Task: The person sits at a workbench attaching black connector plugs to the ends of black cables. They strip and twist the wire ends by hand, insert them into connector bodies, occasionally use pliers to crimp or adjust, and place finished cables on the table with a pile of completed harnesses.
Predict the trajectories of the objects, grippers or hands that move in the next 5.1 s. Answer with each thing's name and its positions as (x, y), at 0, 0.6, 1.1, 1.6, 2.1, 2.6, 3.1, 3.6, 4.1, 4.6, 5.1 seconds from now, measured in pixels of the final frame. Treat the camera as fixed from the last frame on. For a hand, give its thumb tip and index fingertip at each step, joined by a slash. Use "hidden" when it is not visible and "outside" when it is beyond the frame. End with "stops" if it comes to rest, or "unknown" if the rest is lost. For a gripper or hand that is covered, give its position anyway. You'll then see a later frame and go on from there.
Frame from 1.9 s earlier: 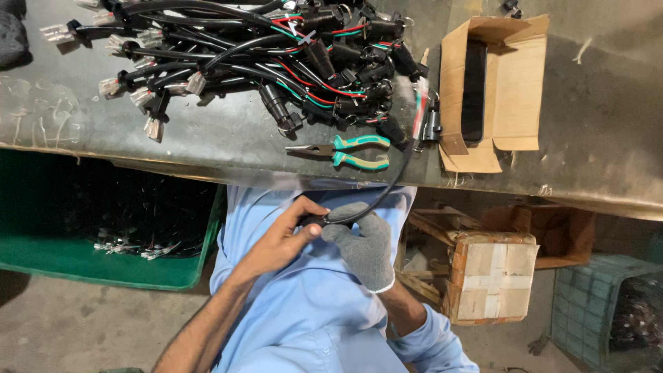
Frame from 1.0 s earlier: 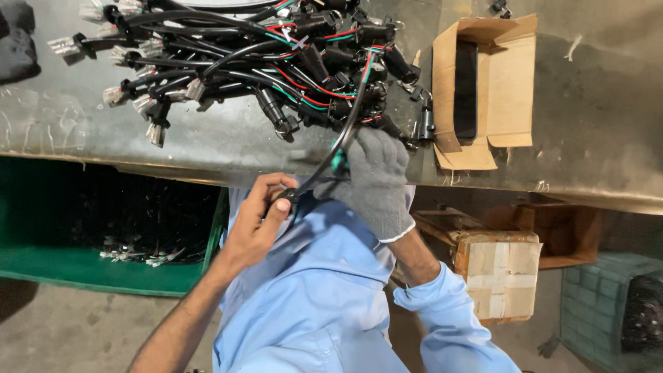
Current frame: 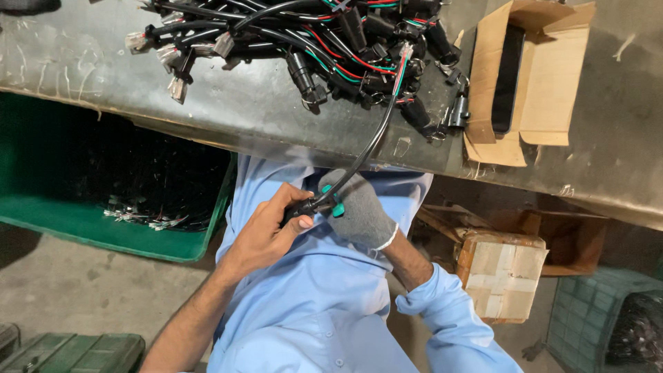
pliers with teal and yellow handles: (334, 203) (335, 200) (337, 203) (336, 205) (338, 205) (329, 197) (338, 200) (360, 164) (356, 134) (369, 134) (359, 130)
black cable harness with key switch: (367, 153) (361, 142) (355, 131) (355, 129) (360, 128) (359, 130) (363, 132) (91, 173) hidden hidden hidden
black cable harness with key switch: hidden hidden hidden hidden hidden hidden hidden hidden hidden (333, 81) (320, 199)
left hand: (313, 219)/(307, 200) (306, 207)/(308, 190) (314, 197)/(300, 176) (316, 197)/(300, 174) (314, 195)/(305, 170) (314, 190)/(302, 166) (308, 194)/(311, 183) (208, 176)/(140, 168) outside (312, 108)/(329, 95) (312, 207)/(302, 181)
right hand: (332, 210)/(325, 190) (321, 208)/(327, 191) (324, 209)/(338, 198) (322, 217)/(332, 196) (321, 210)/(334, 197) (317, 206)/(328, 189) (317, 205)/(329, 187) (354, 172)/(359, 142) (339, 143)/(357, 114) (433, 142)/(452, 115) (357, 216)/(354, 196)

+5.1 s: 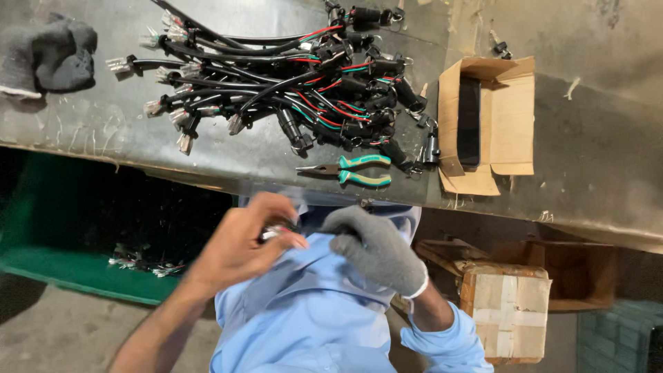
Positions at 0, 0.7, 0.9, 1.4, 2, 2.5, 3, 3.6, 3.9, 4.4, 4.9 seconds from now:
pliers with teal and yellow handles: (343, 170) (343, 170) (343, 170) (343, 170) (343, 170) (343, 170) (343, 170) (327, 236) (327, 230) (329, 238) (326, 238)
black cable harness with key switch: (306, 230) (296, 223) (288, 208) (374, 207) (364, 190) (363, 184) (351, 181) (351, 190) (355, 189) (349, 182) (351, 182)
left hand: (298, 237)/(288, 214) (263, 202)/(239, 205) (225, 192)/(213, 174) (311, 231)/(308, 216) (319, 230)/(327, 220) (324, 228)/(323, 213) (305, 218)/(307, 203) (309, 239)/(299, 217) (308, 241)/(302, 225) (308, 233)/(297, 213) (304, 223)/(302, 205)
right hand: (340, 244)/(337, 227) (320, 241)/(314, 225) (323, 229)/(321, 219) (327, 226)/(324, 215) (324, 233)/(327, 218) (322, 231)/(326, 211) (326, 221)/(329, 205) (315, 241)/(317, 225) (324, 236)/(321, 225) (317, 245)/(328, 231) (310, 240)/(326, 234)

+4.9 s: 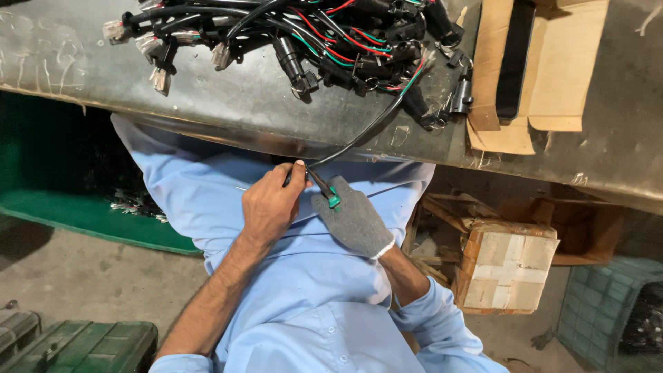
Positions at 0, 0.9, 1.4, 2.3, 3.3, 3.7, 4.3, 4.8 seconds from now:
pliers with teal and yellow handles: (330, 197) (341, 192) (348, 169) (350, 124) stops
black cable harness with key switch: (363, 135) (367, 137) (107, 163) hidden hidden hidden hidden hidden
black cable harness with key switch: hidden hidden hidden outside (351, 240) (403, 174) (296, 179) (308, 187)
left hand: (306, 181)/(304, 161) (311, 190)/(310, 175) (205, 175)/(138, 166) outside (345, 227)/(333, 208) (320, 200)/(324, 185) (328, 203)/(349, 191) (287, 166)/(271, 165)
right hand: (313, 200)/(331, 193) (320, 200)/(330, 180) (343, 186)/(340, 158) (331, 144)/(357, 108) (363, 209)/(336, 193) (398, 190)/(373, 195) (324, 217)/(310, 205) (325, 198)/(323, 189)

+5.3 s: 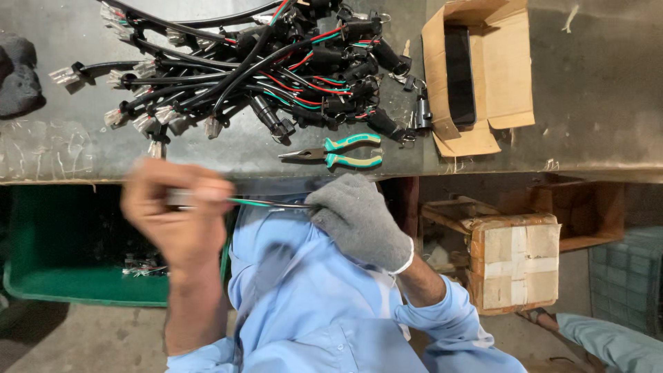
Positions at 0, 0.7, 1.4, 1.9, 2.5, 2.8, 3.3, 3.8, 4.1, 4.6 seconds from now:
pliers with teal and yellow handles: (329, 153) (329, 153) (329, 153) (329, 153) (329, 153) (329, 153) (329, 153) (348, 212) (347, 202) (322, 221)
black cable harness with key switch: (285, 206) (362, 169) (377, 178) (369, 170) (364, 170) (363, 170) (350, 165) (332, 160) (345, 171) (341, 169)
left hand: (225, 183)/(201, 188) (310, 219)/(308, 206) (316, 218)/(317, 202) (315, 218)/(317, 203) (318, 218)/(320, 203) (315, 222)/(316, 201) (306, 213)/(307, 195) (300, 222)/(283, 189) (304, 227)/(297, 204) (303, 225)/(291, 205)
right hand: (315, 222)/(312, 204) (329, 205)/(322, 198) (318, 220)/(323, 202) (315, 217)/(322, 203) (324, 215)/(333, 201) (321, 211)/(326, 201) (314, 204)/(314, 193) (319, 205)/(332, 190) (315, 194)/(310, 199) (307, 223)/(309, 206)

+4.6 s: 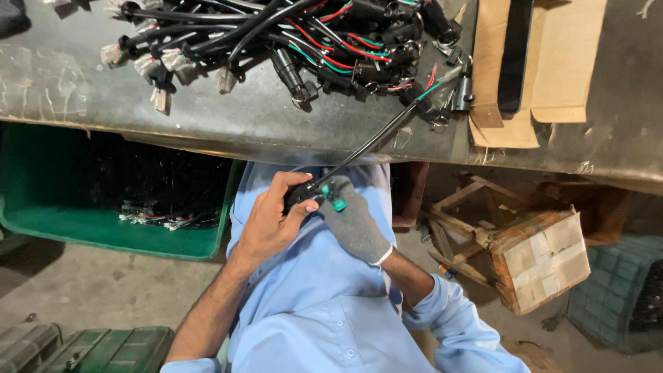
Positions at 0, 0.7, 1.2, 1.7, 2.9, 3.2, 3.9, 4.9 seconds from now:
pliers with teal and yellow handles: (334, 198) (340, 193) (338, 198) (337, 200) (339, 194) (337, 199) (345, 137) (348, 120)
black cable harness with key switch: (366, 147) (364, 148) (357, 137) (363, 130) (371, 149) (361, 142) (98, 199) hidden
left hand: (316, 203)/(305, 180) (314, 202)/(308, 184) (315, 195)/(300, 172) (313, 194)/(305, 168) (312, 197)/(312, 181) (319, 205)/(306, 182) (207, 180)/(162, 181) (342, 173)/(368, 148)
right hand: (320, 200)/(324, 182) (326, 199)/(328, 179) (326, 205)/(337, 190) (321, 203)/(339, 195) (323, 205)/(328, 188) (325, 210)/(332, 189) (343, 147)/(341, 114) (381, 175)/(415, 153)

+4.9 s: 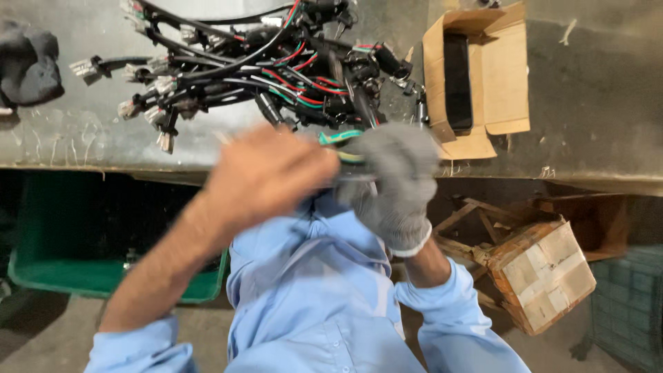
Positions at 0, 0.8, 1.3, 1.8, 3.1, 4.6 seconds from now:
black cable harness with key switch: (337, 174) (319, 223) (349, 172) (358, 187) (349, 165) (312, 134)
left hand: (309, 178)/(326, 155) (297, 221)/(281, 216) (314, 229)/(298, 194) (308, 216)/(304, 205) (314, 216)/(313, 201) (278, 188)/(269, 173)
right hand: (341, 178)/(364, 156) (318, 238)/(310, 216) (329, 200)/(324, 204) (322, 208)/(320, 198) (314, 213)/(316, 204) (305, 185)/(325, 132)

